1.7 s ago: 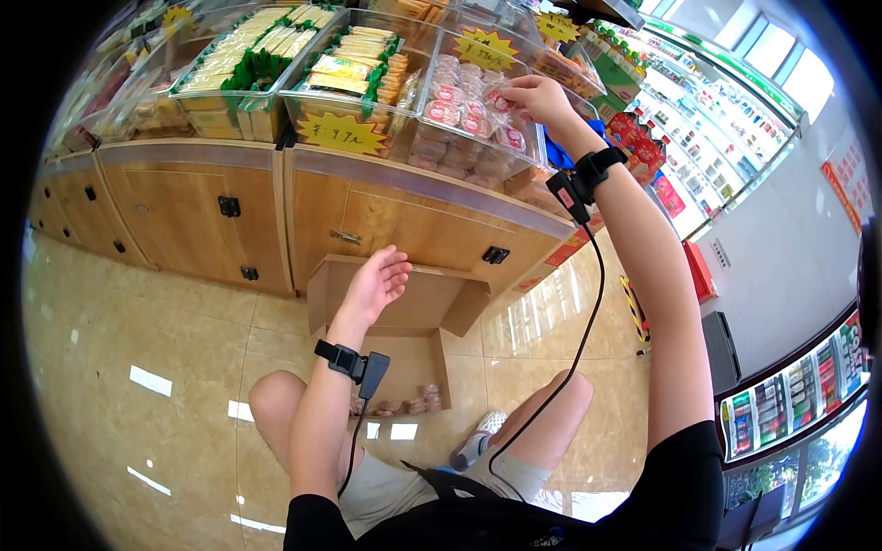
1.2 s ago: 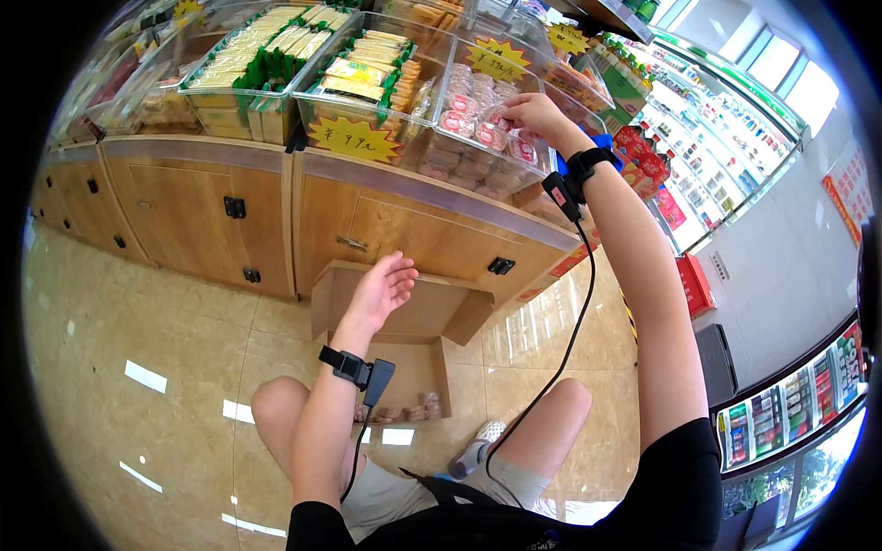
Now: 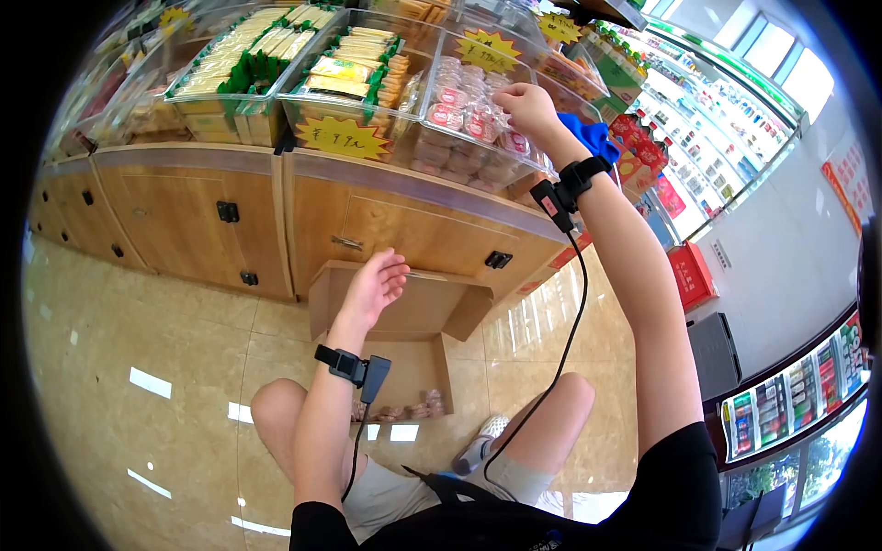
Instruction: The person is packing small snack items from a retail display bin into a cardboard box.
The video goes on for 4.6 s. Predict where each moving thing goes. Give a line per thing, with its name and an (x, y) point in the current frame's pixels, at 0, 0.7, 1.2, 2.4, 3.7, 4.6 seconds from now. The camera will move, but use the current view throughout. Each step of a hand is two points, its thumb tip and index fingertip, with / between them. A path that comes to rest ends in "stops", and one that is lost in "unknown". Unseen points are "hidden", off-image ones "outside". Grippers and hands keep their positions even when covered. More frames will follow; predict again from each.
small wrapped pink snack: hidden hidden hidden hidden (432, 395) (434, 358)
left hand: (388, 250)/(401, 260) (400, 265)/(410, 276) (402, 279)/(410, 291) (419, 378)/(413, 381) (434, 387)/(430, 391) (432, 356)/(428, 361)
right hand: (493, 99)/(495, 102) (570, 169)/(560, 173) (548, 245)/(540, 250) (477, 314)/(476, 325) (492, 314)/(491, 321) (488, 310)/(489, 317)

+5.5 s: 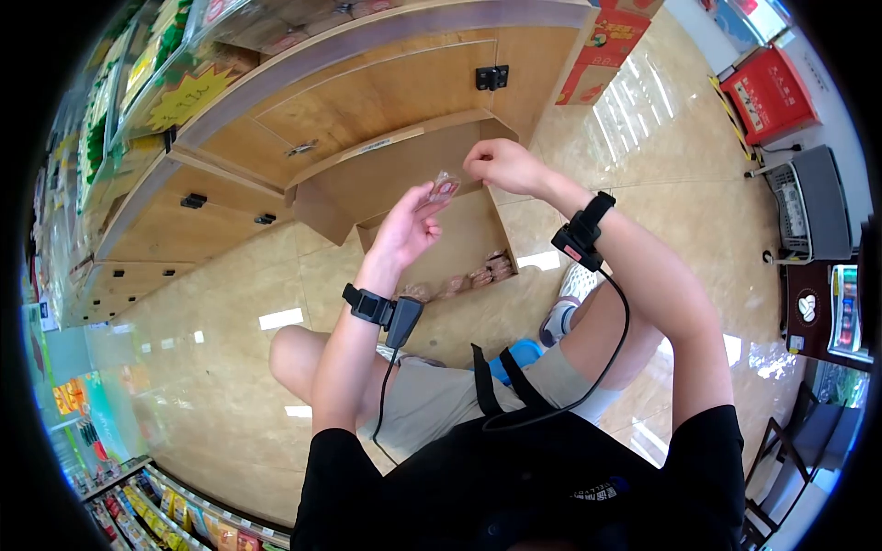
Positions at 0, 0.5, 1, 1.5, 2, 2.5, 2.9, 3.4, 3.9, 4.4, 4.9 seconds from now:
small wrapped pink snack: (444, 187) (434, 182) (414, 177) (379, 144) outside hidden outside outside outside outside outside
left hand: (427, 184)/(439, 192) (417, 179)/(427, 185) (392, 172)/(414, 176) (350, 160)/(387, 167) (325, 167)/(360, 169) (307, 170)/(342, 172) (301, 170)/(335, 171) (299, 170)/(332, 171) (305, 168)/(336, 170) (303, 171)/(336, 172) (311, 172)/(342, 174)
right hand: (470, 167)/(471, 170) (448, 175)/(443, 162) (429, 177)/(428, 158) (395, 140)/(396, 119) outside unknown

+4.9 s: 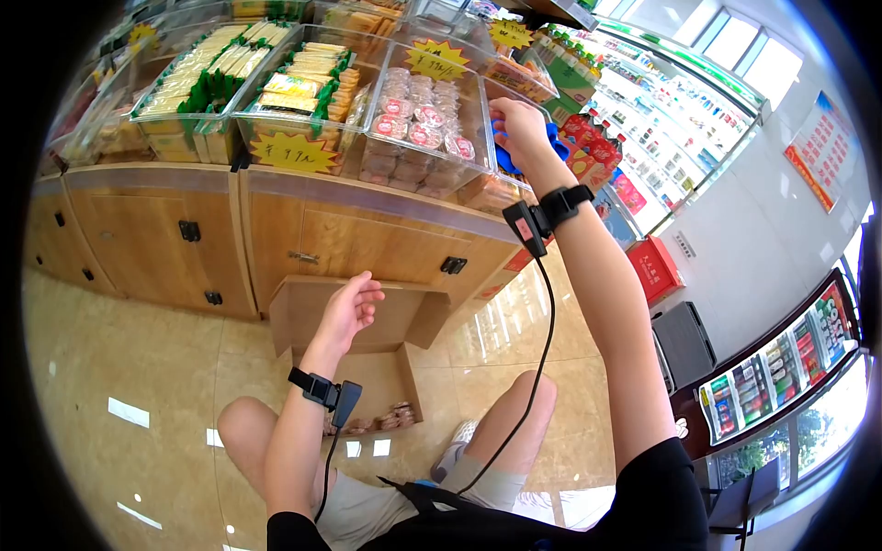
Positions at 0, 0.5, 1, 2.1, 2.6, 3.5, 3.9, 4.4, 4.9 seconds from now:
small wrapped pink snack: hidden hidden hidden hidden (398, 409) (396, 399) (395, 397) (387, 367) (398, 338)
left hand: (365, 274)/(377, 287) (377, 288)/(385, 302) (379, 307)/(385, 320) (398, 387)/(390, 393) (405, 401)/(402, 403) (398, 395)/(395, 398) (393, 397)/(391, 399) (382, 366)/(379, 370) (389, 337)/(388, 340)
right hand: (493, 102)/(492, 106) (520, 169)/(519, 175) (498, 249)/(498, 254) (445, 324)/(442, 330) (442, 322)/(439, 328) (442, 320)/(438, 325) (442, 320)/(438, 325) (432, 319)/(427, 324) (424, 319)/(419, 323)

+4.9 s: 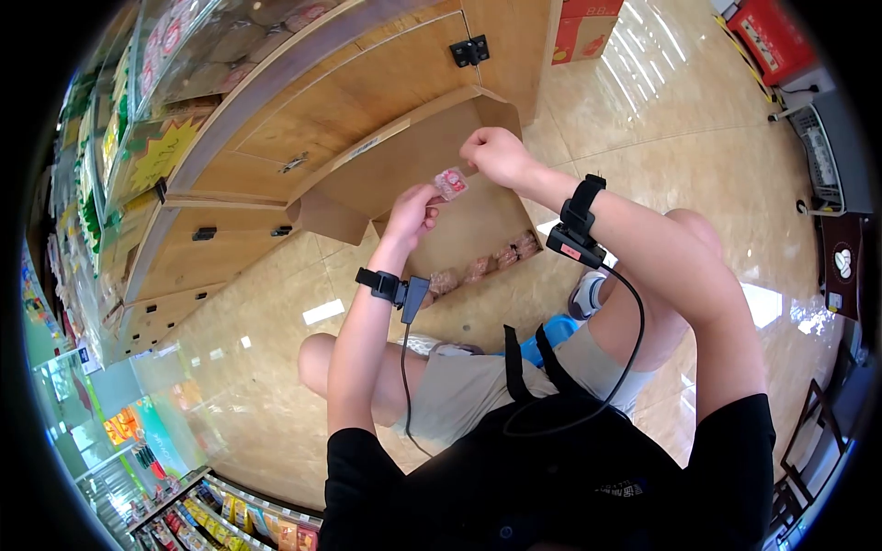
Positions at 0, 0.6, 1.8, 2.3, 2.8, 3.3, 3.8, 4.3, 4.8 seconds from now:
small wrapped pink snack: (451, 182) (432, 175) (215, 50) hidden outside outside outside stops
left hand: (436, 188)/(439, 191) (415, 180)/(419, 182) (275, 196)/(302, 193) (257, 202)/(279, 200) (259, 194)/(278, 194) (267, 186)/(287, 190) (270, 192)/(291, 194) (274, 193)/(293, 195) (287, 192)/(308, 195)
right hand: (464, 151)/(466, 154) (433, 157)/(427, 146) (198, 46)/(200, 34) unknown

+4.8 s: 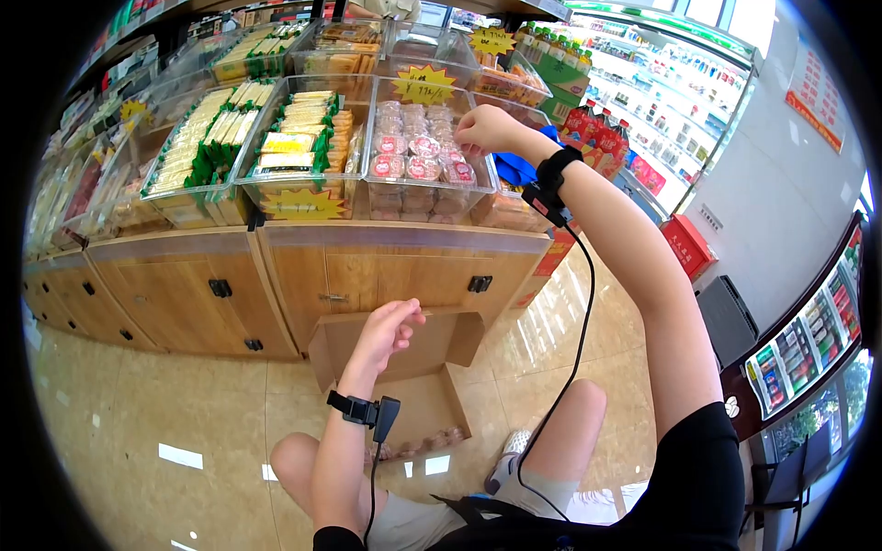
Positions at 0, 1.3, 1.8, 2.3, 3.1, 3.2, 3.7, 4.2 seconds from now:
small wrapped pink snack: hidden hidden hidden hidden (408, 449) (411, 448) (413, 441) (419, 403)
left hand: (413, 302)/(417, 312) (430, 336)/(429, 346) (430, 361)/(428, 368) (423, 412)/(418, 416) (415, 444)/(409, 443) (417, 443)/(410, 443) (420, 430)/(414, 437) (432, 393)/(427, 396)
right hand: (459, 138)/(461, 144) (497, 281)/(495, 287) (481, 323)/(480, 330) (458, 348)/(457, 356) stops

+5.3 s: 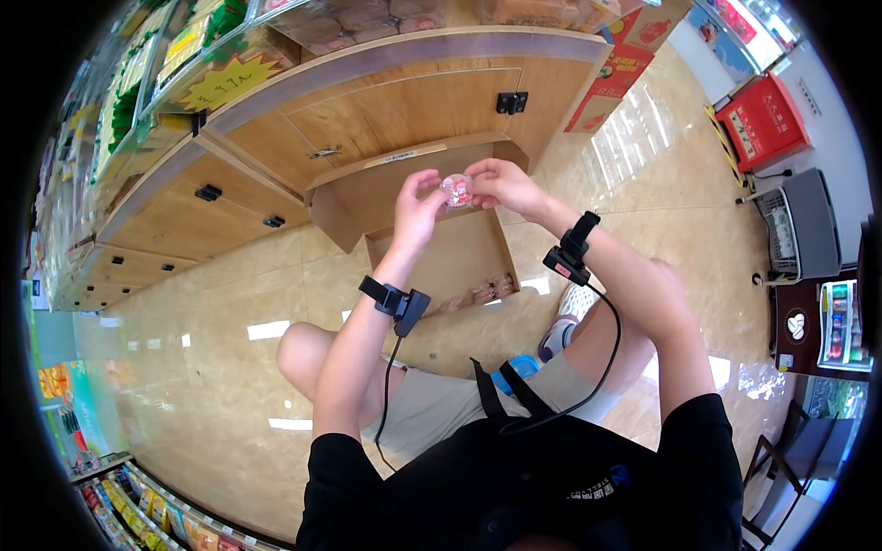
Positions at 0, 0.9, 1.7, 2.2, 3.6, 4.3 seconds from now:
small wrapped pink snack: (456, 190) (455, 161) outside outside outside outside
left hand: (447, 187)/(437, 173) (424, 163)/(427, 157) (359, 151)/(374, 144) (350, 152)/(366, 146) (357, 152)/(372, 147) (384, 165)/(398, 166)
right hand: (468, 183)/(468, 178) (465, 152)/(463, 145) outside outside outside outside

